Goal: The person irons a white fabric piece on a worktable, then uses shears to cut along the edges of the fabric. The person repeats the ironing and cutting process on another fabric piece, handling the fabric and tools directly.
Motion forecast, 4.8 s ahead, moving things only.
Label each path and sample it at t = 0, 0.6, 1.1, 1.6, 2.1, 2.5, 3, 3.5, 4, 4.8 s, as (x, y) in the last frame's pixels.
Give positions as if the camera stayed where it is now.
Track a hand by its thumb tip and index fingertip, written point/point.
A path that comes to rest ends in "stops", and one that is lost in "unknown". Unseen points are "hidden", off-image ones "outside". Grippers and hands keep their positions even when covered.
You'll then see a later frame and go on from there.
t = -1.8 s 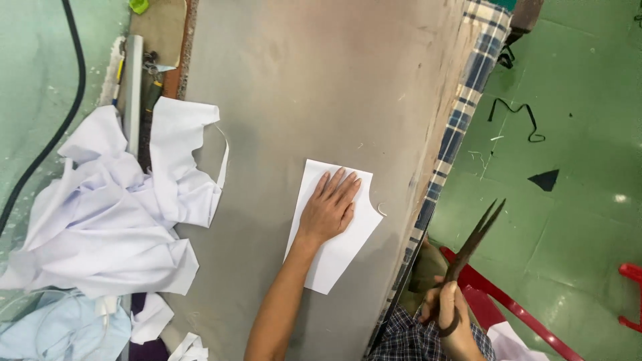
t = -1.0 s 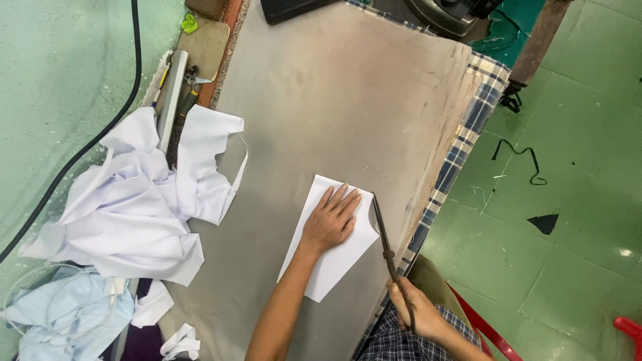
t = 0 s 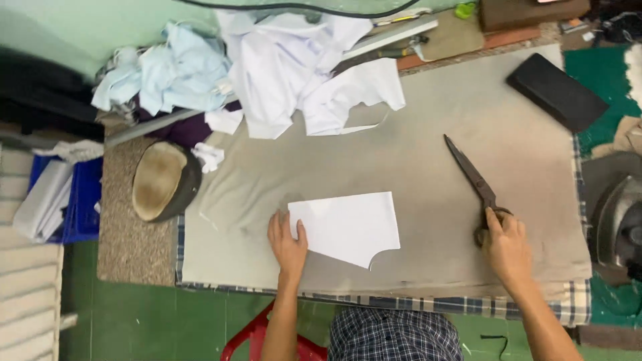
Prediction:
large dark metal shears: (485, 195) (480, 181) (472, 145) stops
white fabric piece with curved notch: (349, 228) (349, 228) (349, 228) (349, 228) (349, 228) (349, 228) (349, 228) (349, 228) (351, 228) (397, 235)
white fabric piece with curved notch: (351, 92) (351, 92) (351, 92) (351, 92) (360, 117) (414, 226) (422, 227) (284, 160) (245, 211) (245, 211)
left hand: (299, 223)/(288, 213) (290, 261)/(274, 253) (287, 262)/(270, 254) (285, 261)/(266, 255) (287, 260)/(271, 253) (289, 256)/(272, 250) (350, 194)/(348, 195) (210, 209)/(207, 214) (344, 230)/(326, 227) (329, 215)/(322, 192)
right hand: (488, 233)/(490, 209) (476, 199)/(491, 176) (343, 259)/(335, 235) (373, 155)/(374, 141) (412, 150)/(418, 156) (475, 285)/(487, 299) (511, 269)/(505, 264) (466, 184)/(477, 169) (436, 152)/(443, 133) (505, 260)/(507, 249)

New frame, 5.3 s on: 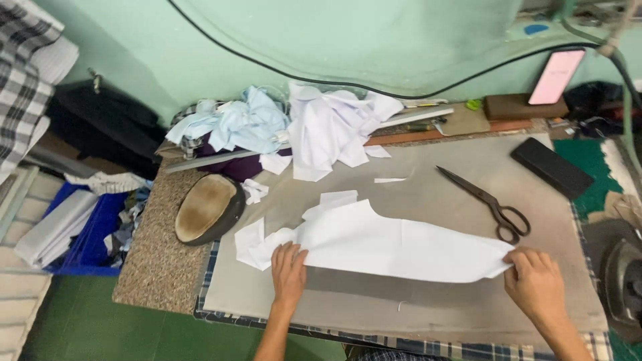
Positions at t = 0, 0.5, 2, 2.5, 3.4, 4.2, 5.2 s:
white fabric piece with curved notch: (399, 248) (389, 276) (400, 302) stops
white fabric piece with curved notch: (273, 237) (273, 237) (385, 228) (392, 297) (390, 272) (388, 259) (387, 264)
left hand: (299, 260)/(306, 251) (299, 295)/(295, 279) (287, 234)/(289, 232) (313, 294)/(313, 284) (304, 259)/(310, 249) (300, 293)/(304, 281) (302, 293)/(306, 284)
right hand: (515, 269)/(509, 262) (404, 229)/(400, 223) (514, 225)/(511, 215) (512, 291)/(509, 284) (492, 243)/(495, 244) (481, 285)/(496, 287) (468, 299)/(483, 274)

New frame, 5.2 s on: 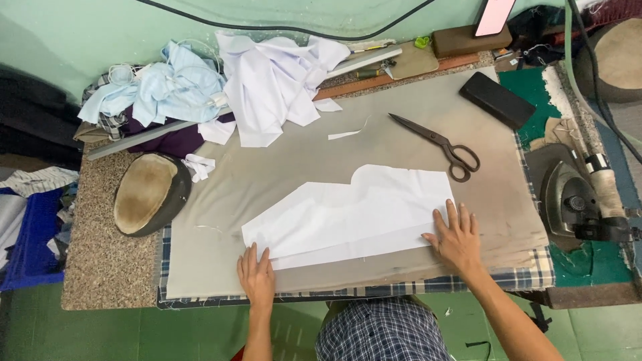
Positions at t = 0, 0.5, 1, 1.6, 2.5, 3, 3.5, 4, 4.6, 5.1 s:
steam iron with wrapped handle: (576, 200) (576, 200) (576, 200) (576, 200) (576, 200) (576, 200) (531, 191) (490, 184) (288, 247) (231, 264)
left hand: (265, 258)/(267, 249) (257, 267)/(264, 256) (342, 253)/(320, 236) (372, 255)/(358, 257) (340, 334)/(319, 342) (412, 268)/(405, 262) (446, 256)/(431, 238) (396, 231)/(375, 208) (218, 274)/(196, 272) (212, 286)/(189, 284)
right hand: (424, 236)/(436, 210) (436, 254)/(449, 229) (581, 226)/(622, 202) (576, 231)/(618, 202) (580, 228)/(620, 202) (583, 226)/(622, 201) unknown

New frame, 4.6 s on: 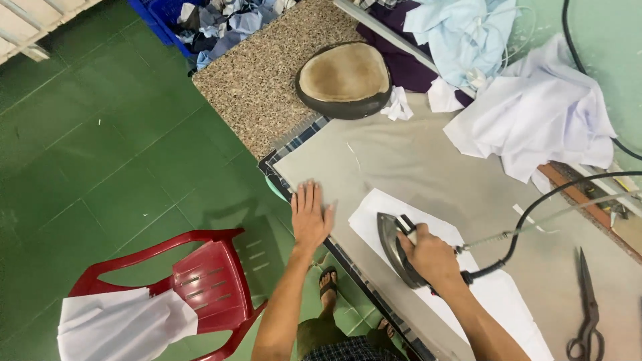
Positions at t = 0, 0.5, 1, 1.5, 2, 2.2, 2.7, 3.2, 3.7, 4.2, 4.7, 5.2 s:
large dark metal shears: (590, 311) (590, 311) (590, 311) (590, 311) (590, 311) (590, 311) (590, 311) (590, 311) (590, 311) (590, 311) (590, 311) (588, 325)
steam iron with wrapped handle: (406, 253) (359, 215) (425, 255) (494, 315) (518, 356) outside outside outside outside outside stops
left hand: (337, 206)/(322, 184) (323, 209)/(308, 185) (410, 228)/(406, 198) (414, 234)/(408, 204) (413, 233)/(406, 202) (423, 243)/(415, 211) outside/(495, 334) outside outside outside outside outside/(483, 351)
right hand: (400, 237)/(419, 236) (348, 196)/(366, 200) (441, 237)/(448, 248) (535, 307)/(535, 323) (574, 358)/outside outside outside outside outside outside outside outside/(598, 344)

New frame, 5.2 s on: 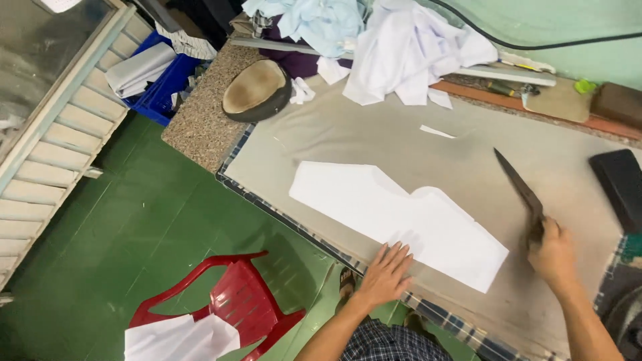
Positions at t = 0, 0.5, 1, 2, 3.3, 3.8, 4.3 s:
large dark metal shears: (535, 206) (526, 300) (503, 293) outside hidden hidden hidden
left hand: (413, 279)/(413, 254) (335, 212)/(329, 198) (322, 207)/(313, 200) (461, 308)/(469, 288) (280, 191)/(270, 177) (310, 180)/(304, 177) (304, 173)/(301, 164)
right hand: (535, 248)/(545, 218) (495, 311)/(522, 328) (475, 313)/(497, 320) outside unknown

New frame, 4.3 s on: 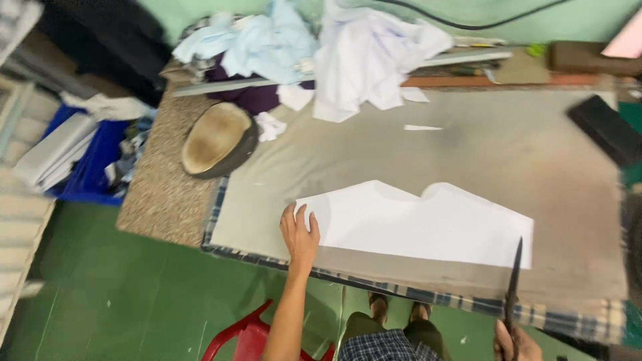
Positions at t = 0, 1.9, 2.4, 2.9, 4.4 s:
large dark metal shears: hidden hidden (541, 325) (529, 355) (522, 323)
left hand: (312, 214)/(306, 206) (345, 249)/(323, 232) (344, 252)/(319, 235) (390, 259)/(368, 232) (393, 256)/(371, 229)

